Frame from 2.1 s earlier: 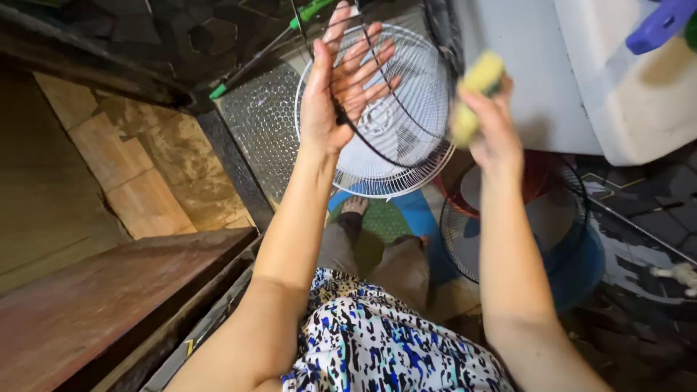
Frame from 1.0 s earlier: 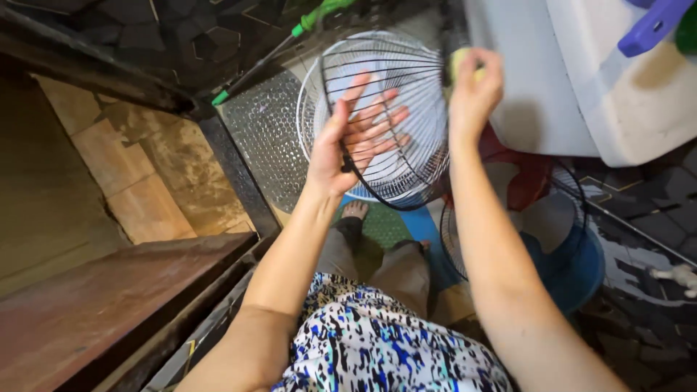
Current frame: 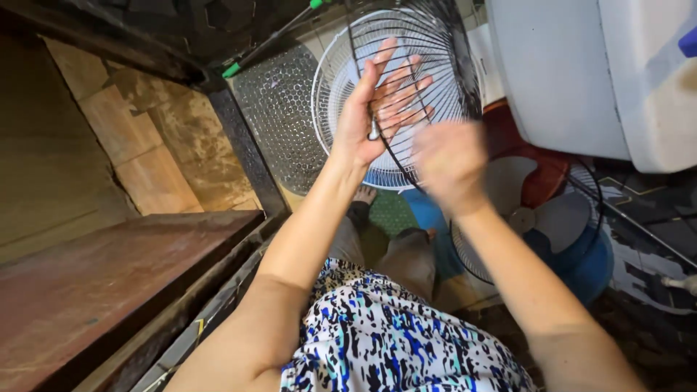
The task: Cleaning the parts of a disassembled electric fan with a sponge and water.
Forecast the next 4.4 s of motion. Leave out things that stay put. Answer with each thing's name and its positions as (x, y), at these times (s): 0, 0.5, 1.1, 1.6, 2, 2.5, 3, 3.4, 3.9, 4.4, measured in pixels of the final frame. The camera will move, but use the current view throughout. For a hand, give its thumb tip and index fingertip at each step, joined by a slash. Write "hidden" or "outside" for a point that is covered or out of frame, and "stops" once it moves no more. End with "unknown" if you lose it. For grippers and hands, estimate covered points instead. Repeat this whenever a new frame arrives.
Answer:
black wire fan grille: (423, 78) (398, 68) (411, 78) (417, 72) (401, 83) (392, 84) (392, 82) (391, 79) (401, 76) (411, 85)
yellow and green sponge: (440, 96) (431, 132) (483, 121) (467, 126) (474, 92) (440, 74) (414, 75) (419, 81) (412, 129) (365, 26)
left hand: (364, 58)/(395, 37) (345, 54)/(370, 30) (332, 64)/(350, 40) (344, 48)/(377, 33) (343, 83)/(365, 69) (334, 92)/(358, 81) (327, 78)/(351, 66) (320, 75)/(343, 63) (339, 73)/(357, 56) (365, 87)/(385, 79)
right hand: (406, 131)/(408, 120) (420, 113)/(424, 115) (471, 106)/(477, 88) (462, 113)/(484, 91) (478, 93)/(487, 67) (447, 78)/(444, 70) (422, 95)/(418, 80) (426, 97)/(424, 80) (424, 123)/(424, 108) (386, 67)/(381, 52)

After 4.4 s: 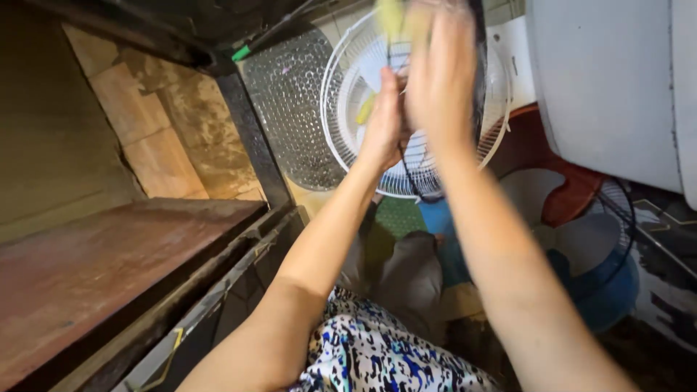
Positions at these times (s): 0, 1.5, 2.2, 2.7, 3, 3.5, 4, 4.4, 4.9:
black wire fan grille: (438, 82) (418, 83) (414, 82) (418, 84) (419, 80) (423, 87) (425, 80) (429, 82) (434, 76)
yellow and green sponge: (394, 19) (511, 81) (388, 96) (423, 101) (433, 125) (473, 123) (470, 104) (465, 66) (478, 55)
left hand: (387, 83)/(409, 72) (335, 53)/(365, 26) (356, 93)/(359, 86) (361, 90)/(361, 85) (355, 79)/(356, 80) (360, 83)/(362, 87) (352, 78)/(358, 79) (361, 81)/(365, 87) (361, 76)/(367, 83)
right hand: (414, 69)/(410, 50) (516, 85)/(526, 66) (406, 118)/(392, 99) (449, 106)/(431, 102) (448, 146)/(441, 127) (488, 117)/(482, 108) (477, 117)/(475, 98) (469, 71)/(467, 70) (479, 60)/(482, 50)

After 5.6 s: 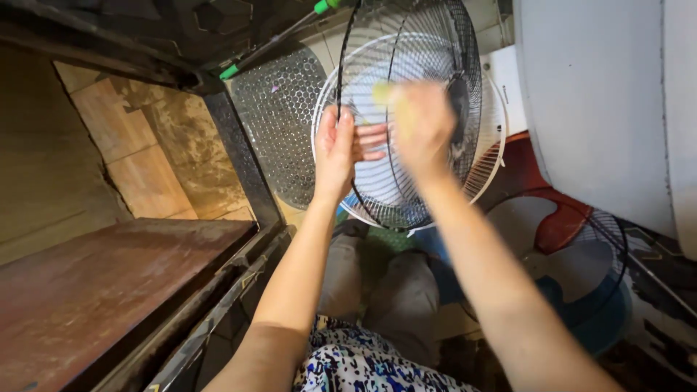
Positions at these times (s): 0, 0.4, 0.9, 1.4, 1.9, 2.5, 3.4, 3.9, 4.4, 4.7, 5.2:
black wire fan grille: (412, 107) (409, 113) (406, 137) (403, 146) (401, 142) (424, 111) (412, 156) (400, 150) (404, 156) (406, 154) (417, 153)
yellow and green sponge: (392, 100) (389, 29) (441, 146) (393, 164) (451, 188) (459, 178) (505, 130) (406, 162) (449, 108) (469, 151) (452, 83)
left hand: (346, 115)/(350, 120) (355, 116)/(364, 117) (340, 132)/(359, 121) (316, 154)/(363, 137) (320, 135)/(368, 120) (453, 208)/(455, 162) (388, 185)/(389, 138) (344, 154)/(360, 127) (364, 166)/(383, 141) (359, 160)/(375, 136) (371, 162)/(372, 132)
right hand: (403, 94)/(399, 93) (377, 28)/(375, 18) (456, 155)/(461, 144) (413, 170)/(397, 163) (441, 210)/(434, 198) (437, 185)/(453, 165) (501, 141)/(523, 117) (422, 180)/(416, 162) (460, 122)/(462, 104) (474, 163)/(481, 150) (462, 97)/(464, 76)

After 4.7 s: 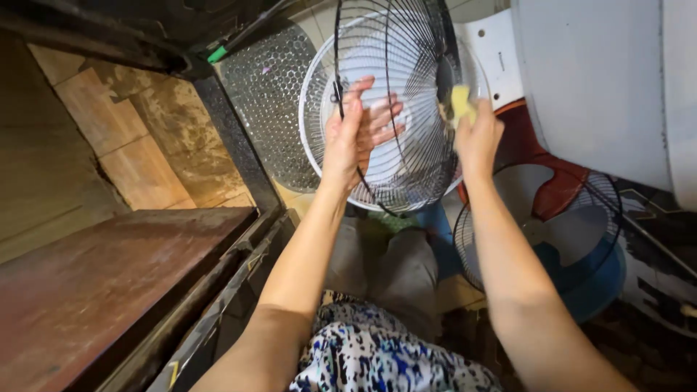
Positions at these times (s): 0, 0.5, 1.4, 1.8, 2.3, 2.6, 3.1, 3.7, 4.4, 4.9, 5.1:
black wire fan grille: (401, 96) (412, 95) (415, 111) (407, 108) (405, 101) (406, 103) (408, 96) (412, 93) (389, 112) (378, 112) (377, 112)
yellow and green sponge: (462, 106) (445, 28) (447, 133) (436, 116) (443, 141) (417, 191) (492, 149) (461, 167) (510, 96) (430, 100) (402, 90)
left hand: (355, 101)/(370, 80) (367, 105)/(367, 77) (351, 99)/(360, 70) (336, 113)/(352, 90) (323, 94)/(341, 74) (319, 89)/(337, 70) (296, 94)/(313, 73) (337, 122)/(350, 93) (313, 129)/(329, 108) (319, 119)/(343, 101) (328, 113)/(350, 95)
right hand: (467, 118)/(474, 104) (455, 43)/(456, 19) (470, 144)/(468, 138) (441, 132)/(442, 119) (450, 154)/(452, 140) (423, 206)/(409, 195) (505, 151)/(504, 139) (474, 171)/(472, 155) (527, 97)/(531, 69) (434, 113)/(440, 101) (417, 111)/(417, 92)

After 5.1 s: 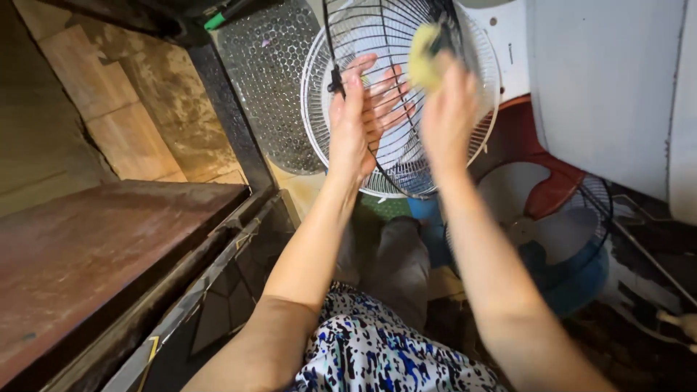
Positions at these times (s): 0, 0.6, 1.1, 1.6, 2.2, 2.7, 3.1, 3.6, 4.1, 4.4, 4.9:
black wire fan grille: (401, 76) (422, 74) (429, 66) (474, 61) (415, 95) (409, 75) (408, 84) (413, 86) (424, 85) (416, 87) (437, 103)
yellow and green sponge: (427, 56) (381, 41) (500, 128) (492, 119) (481, 90) (465, 6) (335, 122) (397, 61) (422, 137) (447, 142) (473, 156)
left hand: (350, 74)/(372, 57) (359, 66)/(385, 75) (370, 53)/(397, 33) (484, 168)/(499, 131) (414, 182)/(416, 150) (310, 91)/(296, 67) (310, 87)/(306, 61) (312, 89)/(294, 72) (376, 163)/(365, 162) (383, 172)/(374, 164) (368, 151)/(368, 150)
right hand: (440, 80)/(443, 58) (410, 52)/(384, 34) (502, 148)/(502, 130) (511, 128)/(511, 107) (478, 101)/(497, 86) (459, 15)/(486, 3) (335, 125)/(337, 130) (402, 70)/(399, 69) (432, 142)/(430, 125) (454, 143)/(457, 126) (483, 158)/(488, 137)

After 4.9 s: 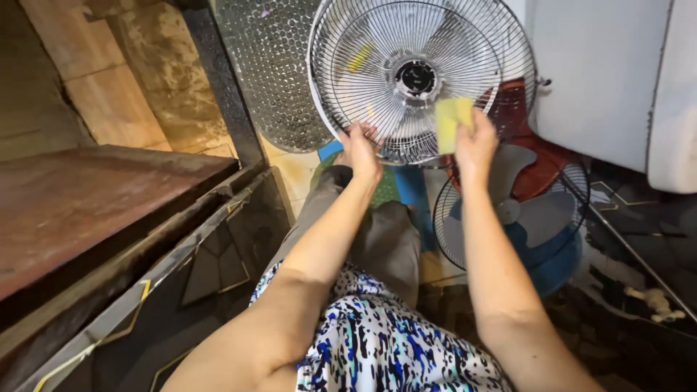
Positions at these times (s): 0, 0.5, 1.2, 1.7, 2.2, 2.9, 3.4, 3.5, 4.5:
black wire fan grille: (421, 74) (454, 66) (461, 46) (457, 48) (463, 42) (418, 26) (403, 24) (401, 22) (422, 17)
yellow and green sponge: (453, 123) (456, 131) (478, 1) outside outside (328, 112) (307, 72) (334, 121) (412, 44)
left hand: (354, 122)/(353, 124) (388, 129)/(365, 113) (329, 109)/(304, 54) (323, 120)/(301, 60) (326, 105)/(299, 42) (311, 68)/(284, 22) (302, 59)/(270, 10) (285, 55)/(261, 18) (287, 44)/(258, 0)
right hand: (462, 124)/(467, 105) (470, 134)/(468, 114) (471, 16)/outside outside outside (345, 114)/(328, 97) (329, 102)/(310, 77) (359, 115)/(347, 104) (441, 62)/(433, 41)

